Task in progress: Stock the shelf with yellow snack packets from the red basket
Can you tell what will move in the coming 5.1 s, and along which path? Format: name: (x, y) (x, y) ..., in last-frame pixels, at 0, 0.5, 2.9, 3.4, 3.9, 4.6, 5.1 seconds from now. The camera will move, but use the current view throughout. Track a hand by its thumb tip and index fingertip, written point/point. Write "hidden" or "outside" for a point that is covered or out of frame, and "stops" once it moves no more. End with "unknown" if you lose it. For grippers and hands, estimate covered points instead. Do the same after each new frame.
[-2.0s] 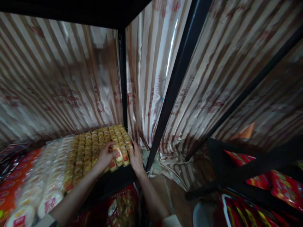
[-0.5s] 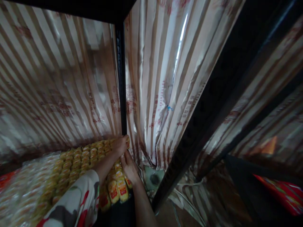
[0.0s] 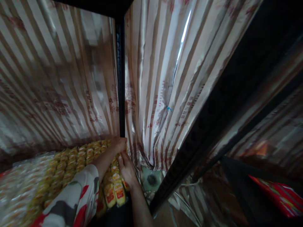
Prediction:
left hand: (124, 147)/(126, 146) (126, 144)/(127, 147) outside unknown

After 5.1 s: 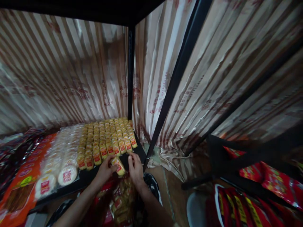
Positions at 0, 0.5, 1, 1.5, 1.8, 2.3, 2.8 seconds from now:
yellow snack packet: (118, 166) (125, 125) (133, 119) hidden hidden hidden hidden
left hand: (119, 165)/(116, 158) (125, 125)/(124, 121) (133, 121)/(134, 118) (132, 124)/(134, 124) unknown
right hand: (130, 157)/(129, 154) (133, 134)/(137, 130) (130, 134)/(134, 129) (131, 134)/(133, 129) (131, 134)/(133, 130) (133, 133)/(133, 130) (134, 132)/(136, 129)

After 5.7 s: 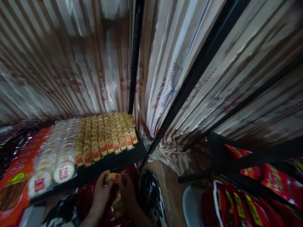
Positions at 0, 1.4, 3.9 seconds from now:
yellow snack packet: (114, 178) (136, 120) hidden
left hand: (111, 178)/(109, 172) (136, 120)/(138, 117) (136, 134)/(140, 133)
right hand: (120, 179)/(119, 174) (133, 134)/(135, 128) (138, 137)/(139, 131)

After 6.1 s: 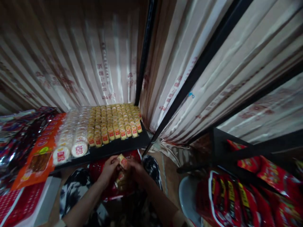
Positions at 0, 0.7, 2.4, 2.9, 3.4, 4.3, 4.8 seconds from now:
yellow snack packet: (123, 161) (132, 151) hidden hidden hidden hidden hidden
left hand: (121, 159)/(120, 158) (132, 149)/(132, 140) (144, 116)/(145, 115) stops

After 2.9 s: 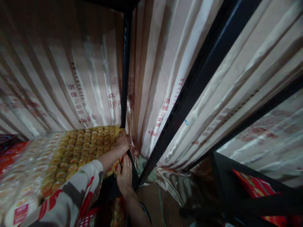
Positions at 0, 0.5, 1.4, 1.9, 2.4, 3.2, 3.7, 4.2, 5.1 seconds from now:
yellow snack packet: hidden hidden hidden hidden hidden outside outside (100, 194) (128, 146)
right hand: (120, 164)/(123, 155) (120, 165)/(124, 154) outside unknown

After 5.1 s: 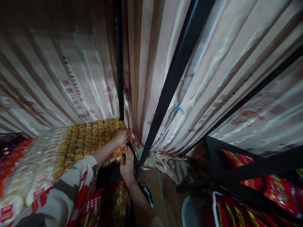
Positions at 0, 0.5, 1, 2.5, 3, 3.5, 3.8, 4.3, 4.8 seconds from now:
yellow snack packet: hidden hidden hidden hidden (103, 200) (108, 193) (110, 186) (116, 143) (128, 138)
right hand: (124, 160)/(125, 148) (124, 148)/(126, 142) (126, 147)/(127, 140) (102, 214)/(101, 219) (107, 188)/(106, 192) (107, 194)/(109, 188) (112, 183)/(111, 177) (121, 158)/(124, 147) (122, 160)/(124, 149)

